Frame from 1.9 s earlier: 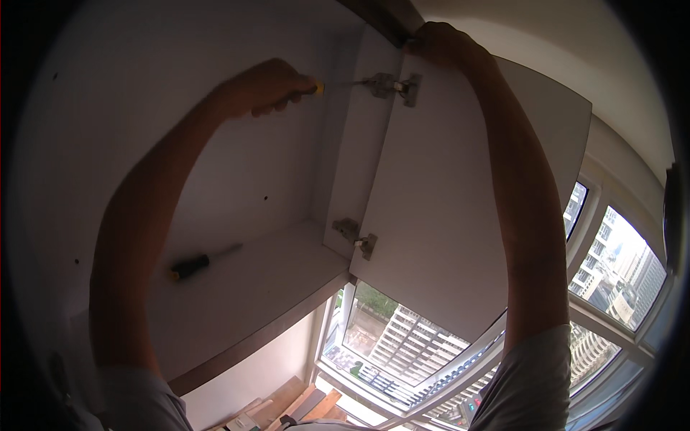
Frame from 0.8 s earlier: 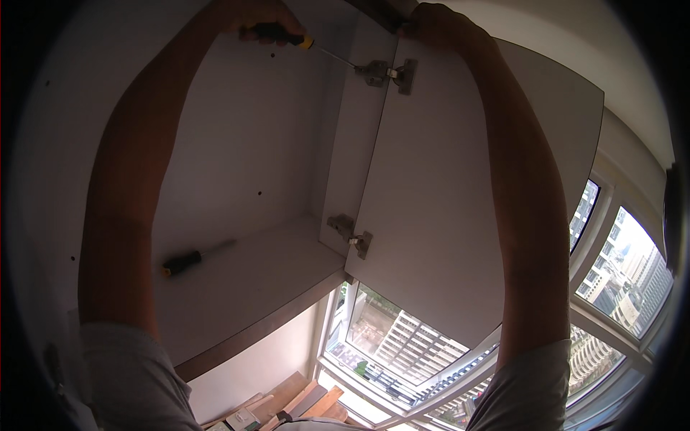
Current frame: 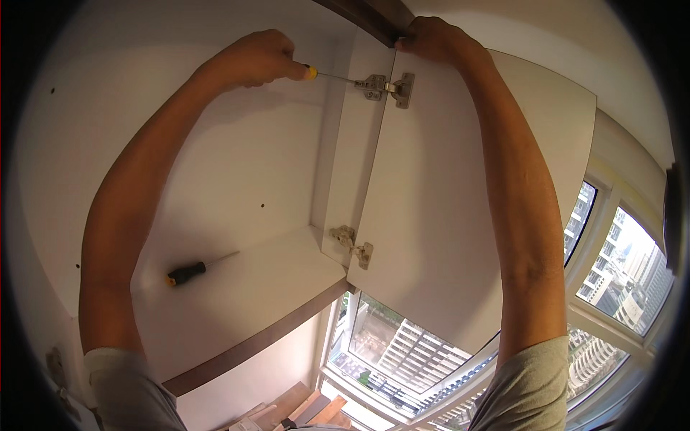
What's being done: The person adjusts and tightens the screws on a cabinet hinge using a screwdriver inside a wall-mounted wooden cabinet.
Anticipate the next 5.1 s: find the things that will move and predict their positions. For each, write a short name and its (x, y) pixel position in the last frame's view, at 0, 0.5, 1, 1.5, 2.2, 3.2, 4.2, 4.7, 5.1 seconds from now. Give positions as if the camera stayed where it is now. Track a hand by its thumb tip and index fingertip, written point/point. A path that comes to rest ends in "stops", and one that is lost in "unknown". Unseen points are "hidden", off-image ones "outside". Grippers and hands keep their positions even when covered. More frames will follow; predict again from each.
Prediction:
yellow and black screwdriver: (308, 72) (314, 76) (312, 78) (319, 73) (321, 75) (223, 268) (178, 289) stops
wood-grain cabinet door with white inside: (461, 194) (461, 193) (459, 192) (460, 192) (459, 194) (496, 201) (387, 180) (288, 168) (276, 160)
left hand: (304, 71)/(275, 68) (303, 77)/(280, 75) (312, 81)/(284, 82) (315, 76)/(286, 75) (314, 80)/(291, 71) (232, 271)/(217, 263) (302, 368)/(271, 356) (247, 341)/(207, 330) (217, 312)/(190, 311)
right hand: (398, 41)/(409, 36) (398, 41)/(417, 39) (396, 40)/(409, 36) (401, 41)/(420, 39) (394, 40)/(411, 31) (553, 240)/(567, 188) (335, 314)/(353, 210) (363, 209)/(378, 182) (354, 213)/(377, 184)

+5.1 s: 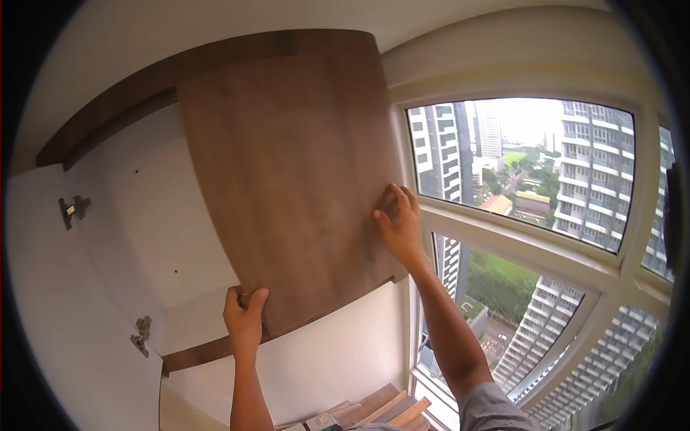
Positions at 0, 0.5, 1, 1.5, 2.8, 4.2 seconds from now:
wood-grain cabinet door with white inside: (75, 307) (75, 307) (75, 307) (132, 383) (142, 259) (153, 245)
left hand: (267, 287)/(253, 289) (266, 311)/(249, 302) (150, 427)/(156, 408) (181, 414)/(201, 399) (237, 339)/(244, 347) (296, 328)/(303, 328)
right hand: (382, 210)/(398, 182) (386, 220)/(402, 190) (297, 330)/(281, 313) (319, 291)/(311, 277) (351, 297)/(350, 287) (452, 397)/(456, 395)

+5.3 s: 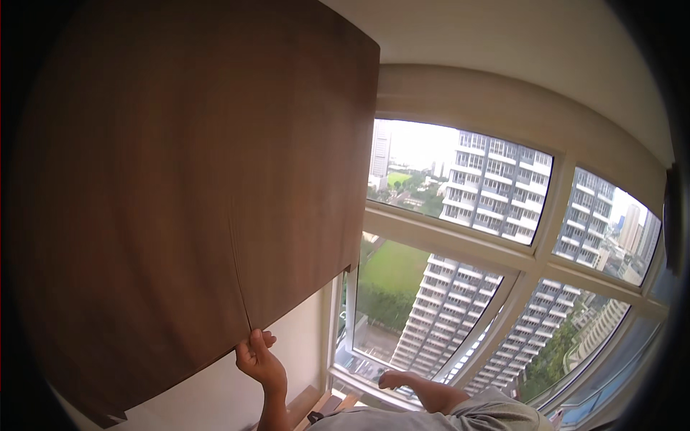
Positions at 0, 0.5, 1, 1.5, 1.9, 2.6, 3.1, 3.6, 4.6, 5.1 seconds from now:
yellow and black screwdriver: (204, 268) (204, 268) (204, 268) (204, 268) (204, 268) (204, 268) (204, 268) (232, 247) (281, 161) (297, 119)
wood-grain cabinet door with white inside: (296, 172) (296, 172) (296, 172) (296, 172) (296, 172) (342, 165) (439, 166) (423, 167) (431, 172) (431, 172)
wood-grain cabinet door with white inside: (129, 205) (129, 205) (68, 177) (47, 337) hidden (59, 307) stops
left hand: (253, 329)/(260, 332) (193, 357)/(199, 353) (173, 371)/(180, 367) outside unknown
right hand: (379, 386)/(378, 386) (338, 346)/(334, 346) (329, 188)/(336, 178) (349, 172)/(353, 164) (195, 207)/(190, 159) (316, 223)/(296, 150) (467, 212)/(487, 173) (497, 183)/(504, 166) (315, 139)/(299, 144) (328, 105)/(318, 100)

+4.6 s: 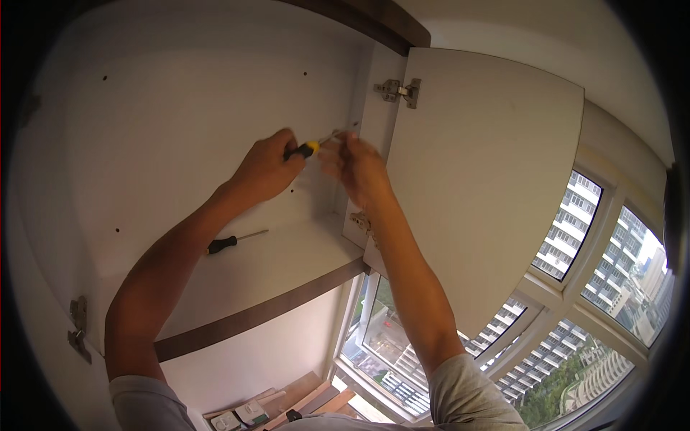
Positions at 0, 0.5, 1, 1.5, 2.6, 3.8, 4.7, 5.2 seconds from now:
yellow and black screwdriver: (308, 149) (333, 103) (335, 102) (337, 96) (344, 78) (346, 78) (345, 80) (290, 120)
left hand: (300, 156)/(291, 154) (332, 101)/(319, 114) (335, 103)/(320, 114) (338, 87)/(322, 104) (337, 85)/(323, 75) (329, 74)/(337, 69) (338, 83)/(316, 84) (289, 120)/(264, 134)
right hand: (352, 128)/(334, 131) (372, 91)/(362, 84) (372, 89)/(362, 87) (373, 89)/(364, 85) (376, 84)/(368, 77) (375, 84)/(369, 75) (376, 88)/(373, 78) (370, 126)/(365, 113)

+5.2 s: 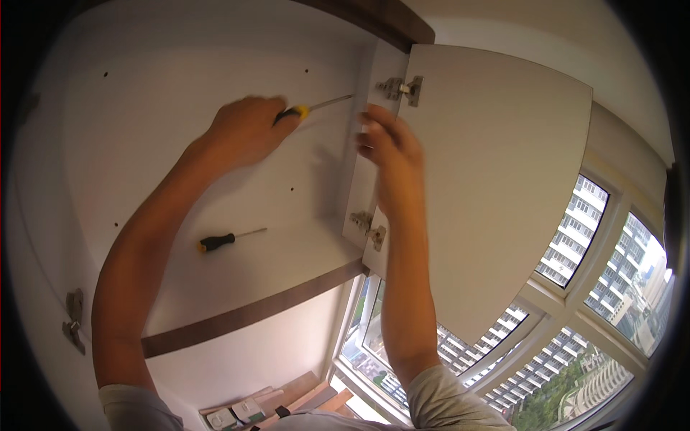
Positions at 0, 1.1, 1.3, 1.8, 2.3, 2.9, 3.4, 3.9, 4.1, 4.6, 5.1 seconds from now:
yellow and black screwdriver: (299, 112) (231, 265) (231, 265) (231, 265) (231, 265) (231, 265) hidden hidden hidden hidden hidden
wood-grain cabinet door with white inside: (483, 185) (416, 170) (386, 150) (337, 146) (342, 149) stops
wood-grain cabinet door with white inside: (41, 302) (41, 302) (41, 302) (41, 302) hidden (82, 170) (92, 170) (96, 173) (97, 169) (93, 174) (93, 174)
left hand: (298, 112)/(272, 126) (288, 334)/(272, 293) (286, 346)/(250, 305) (204, 332)/(192, 322) unknown
right hand: (379, 121)/(376, 108) (354, 344)/(375, 275) (310, 314)/(316, 257) (263, 276)/(254, 235) (265, 260)/(257, 225) (332, 261)/(324, 237) (364, 252)/(356, 237) (368, 258)/(358, 247) (362, 263)/(353, 256) (359, 278)/(353, 274) (342, 298)/(337, 294)

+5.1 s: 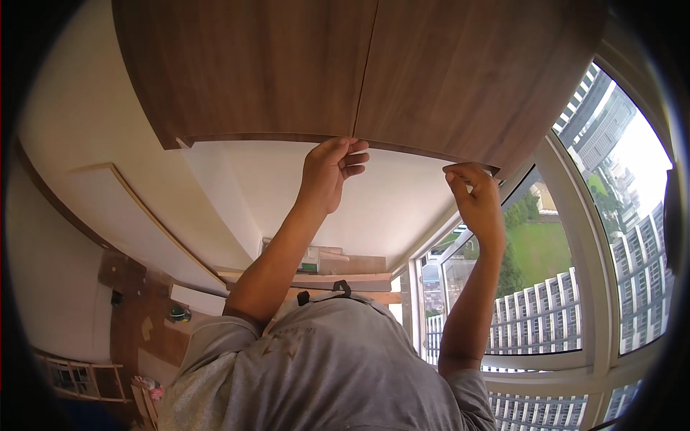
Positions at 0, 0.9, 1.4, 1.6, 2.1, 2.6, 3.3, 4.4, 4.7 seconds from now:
left hand: (343, 136)/(354, 136) (316, 109)/(327, 115) (305, 103)/(313, 107) (309, 104)/(315, 111) (300, 120)/(307, 124) (303, 123)/(311, 134) (318, 126)/(327, 136) (338, 134)/(343, 138) (331, 136)/(340, 137)
right hand: (454, 171)/(451, 168) (431, 144)/(419, 145) (437, 127)/(426, 131) (437, 128)/(426, 131) (424, 141)/(411, 144) (415, 139)/(404, 144) (385, 138)/(366, 143) (534, 83)/(553, 73) (523, 108)/(537, 98)

